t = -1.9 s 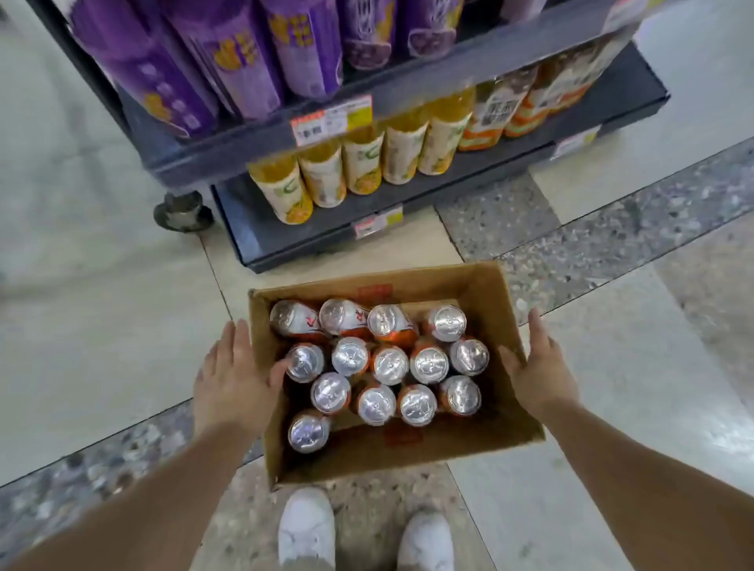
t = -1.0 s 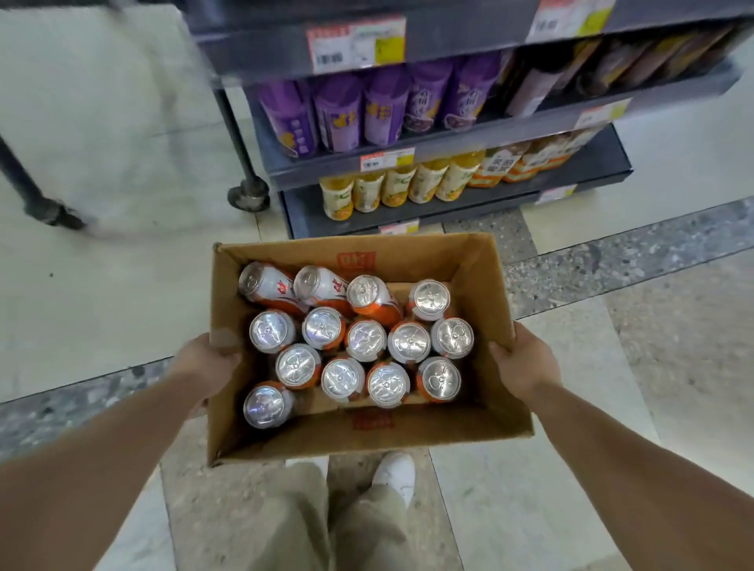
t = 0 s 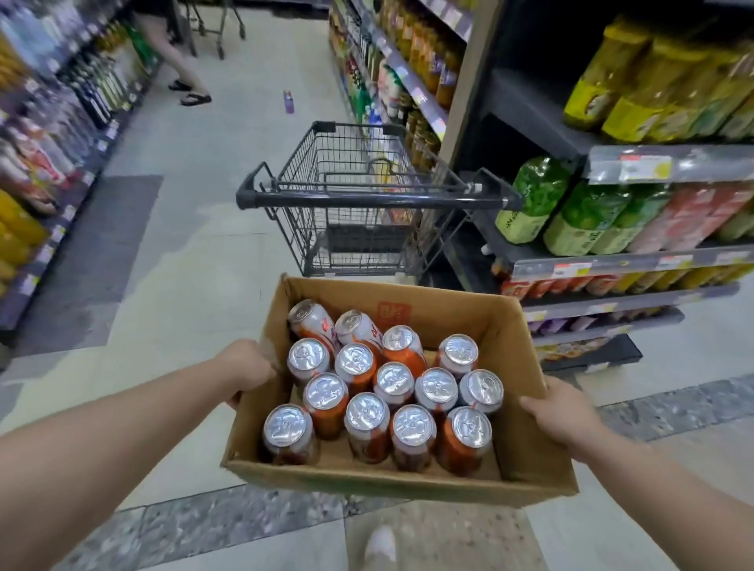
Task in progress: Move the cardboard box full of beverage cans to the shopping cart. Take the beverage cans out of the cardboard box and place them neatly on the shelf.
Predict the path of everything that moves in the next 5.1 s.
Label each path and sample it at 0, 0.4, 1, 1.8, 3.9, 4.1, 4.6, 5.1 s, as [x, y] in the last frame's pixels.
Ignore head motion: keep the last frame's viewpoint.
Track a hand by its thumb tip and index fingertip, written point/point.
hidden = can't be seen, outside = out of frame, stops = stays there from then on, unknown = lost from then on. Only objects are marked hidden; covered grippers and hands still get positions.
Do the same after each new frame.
open cardboard box: [398, 389] [274, 331] [90, 249] [128, 71] [350, 172] stops
silver and orange beverage can: [309, 360] [208, 316] [64, 228] [128, 55] [359, 162] [356, 160] [358, 160] [357, 178]
silver and orange beverage can: [312, 324] [216, 284] [85, 206] [146, 43] [375, 162] stops
silver and orange beverage can: [356, 365] [253, 321] [106, 244] [158, 74] [360, 188] stops
silver and orange beverage can: [368, 425] [256, 366] [78, 277] [131, 88] [338, 186] stops
silver and orange beverage can: [326, 403] [222, 352] [66, 261] [127, 82] [346, 179] stops
silver and orange beverage can: [413, 436] [291, 371] [99, 286] [138, 94] [337, 195] stops
left hand: [268, 378]/[268, 378] [165, 328]/[169, 328] [25, 224]/[24, 228] [101, 49]/[104, 50] [357, 153]/[358, 155] [358, 152]/[358, 155] [355, 161]/[372, 155] [351, 179]/[372, 171]
right hand: [522, 402]/[521, 394] [387, 339]/[393, 336] [194, 284]/[206, 283] [199, 107]/[208, 112] [350, 221]/[355, 226] [352, 217]/[358, 224] [355, 200]/[368, 207] [364, 176]/[385, 177]

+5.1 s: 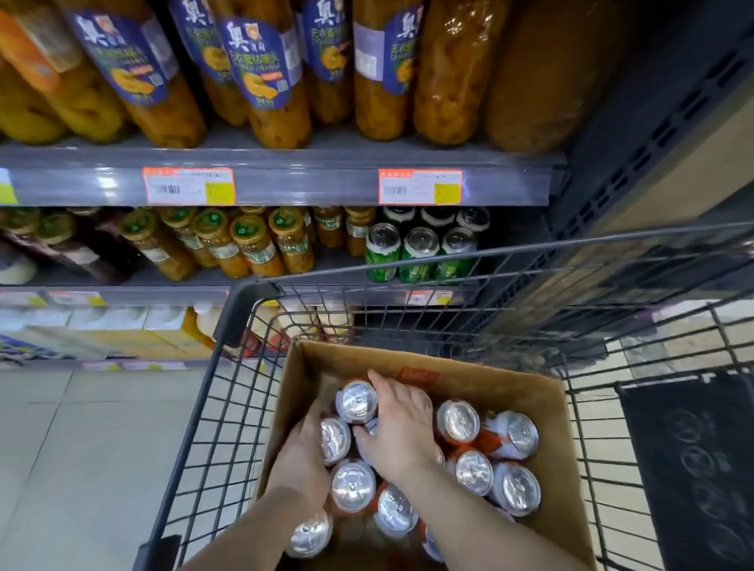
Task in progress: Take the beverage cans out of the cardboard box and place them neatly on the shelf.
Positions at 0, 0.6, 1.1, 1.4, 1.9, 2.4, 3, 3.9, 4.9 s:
silver and orange beverage can: [332, 440] [329, 427] [278, 479] hidden hidden hidden hidden hidden hidden
silver and orange beverage can: [357, 403] [366, 394] [495, 457] hidden hidden hidden hidden hidden hidden
left hand: [330, 458]/[314, 390] [338, 450]/[321, 395] [344, 562]/[264, 335] unknown
right hand: [355, 422]/[372, 365] [358, 411]/[368, 353] [430, 441]/[451, 326] unknown

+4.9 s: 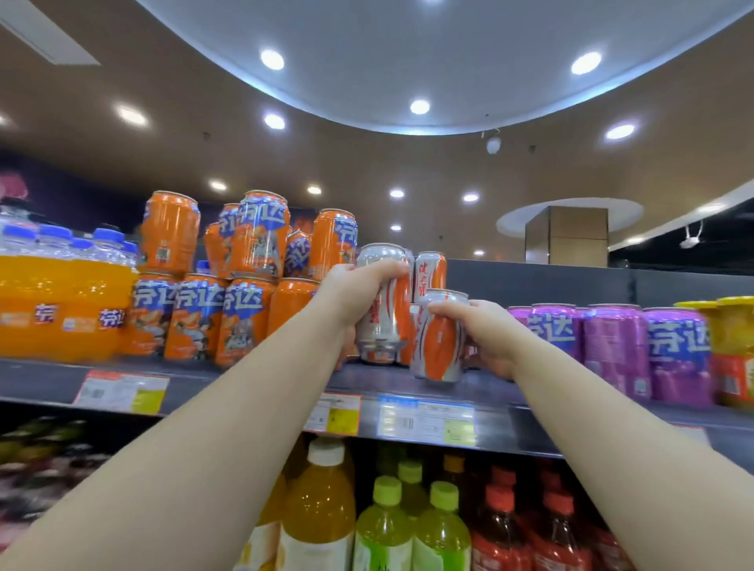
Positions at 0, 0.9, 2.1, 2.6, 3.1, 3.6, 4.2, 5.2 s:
silver and orange beverage can: [383, 301] [375, 317] [379, 332] [382, 341] [387, 341] [392, 341] [388, 338] [377, 334]
silver and orange beverage can: [439, 336] [426, 335] [424, 336] [427, 345] [431, 344] [436, 343] [434, 341] [423, 339]
left hand: [409, 268]/[394, 279] [405, 288]/[382, 290] [402, 359]/[379, 309] [409, 358]/[356, 276] [407, 353]/[358, 283] [403, 358]/[366, 277] [382, 367]/[413, 347] [397, 376]/[409, 348]
right hand: [425, 305]/[430, 309] [435, 371]/[432, 360] [416, 365]/[423, 352] [424, 379]/[431, 356] [426, 373]/[431, 351] [429, 366]/[440, 353] [457, 384]/[425, 358] [429, 369]/[423, 345]

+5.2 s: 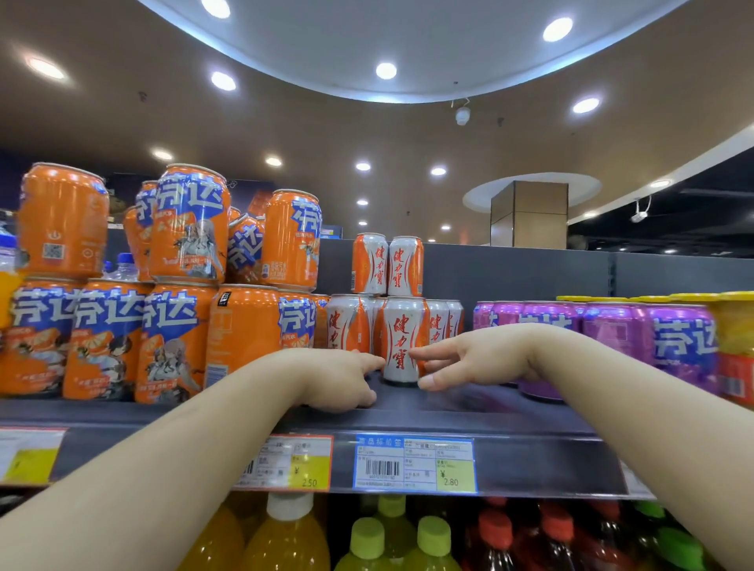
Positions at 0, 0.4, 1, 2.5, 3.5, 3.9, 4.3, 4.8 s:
left hand: [377, 393]/[388, 354] [404, 370]/[410, 329] outside unknown
right hand: [414, 384]/[404, 349] [400, 383]/[397, 332] outside unknown

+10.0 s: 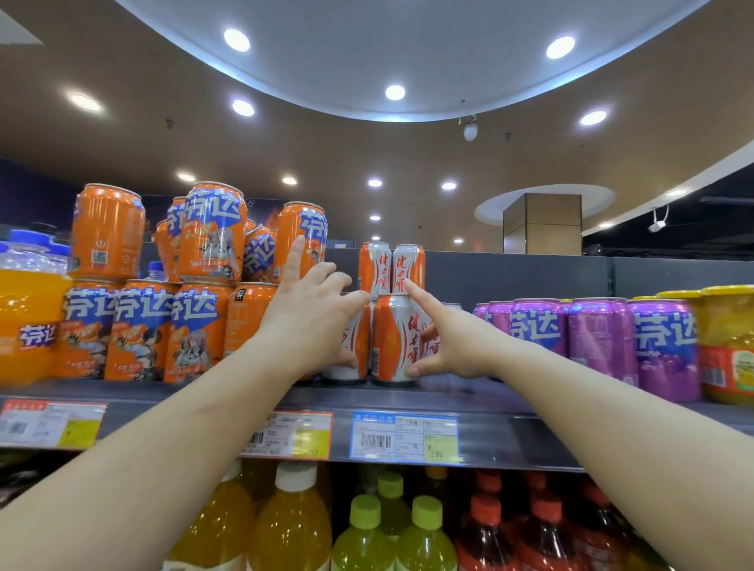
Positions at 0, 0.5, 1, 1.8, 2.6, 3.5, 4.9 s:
silver and orange beverage can: [350, 339] [390, 352] hidden hidden hidden hidden hidden
silver and orange beverage can: [397, 339] [429, 347] hidden hidden hidden hidden hidden
left hand: [369, 354]/[375, 289] [465, 398]/[453, 304] outside unknown
right hand: [406, 367]/[405, 275] [485, 398]/[473, 299] outside unknown

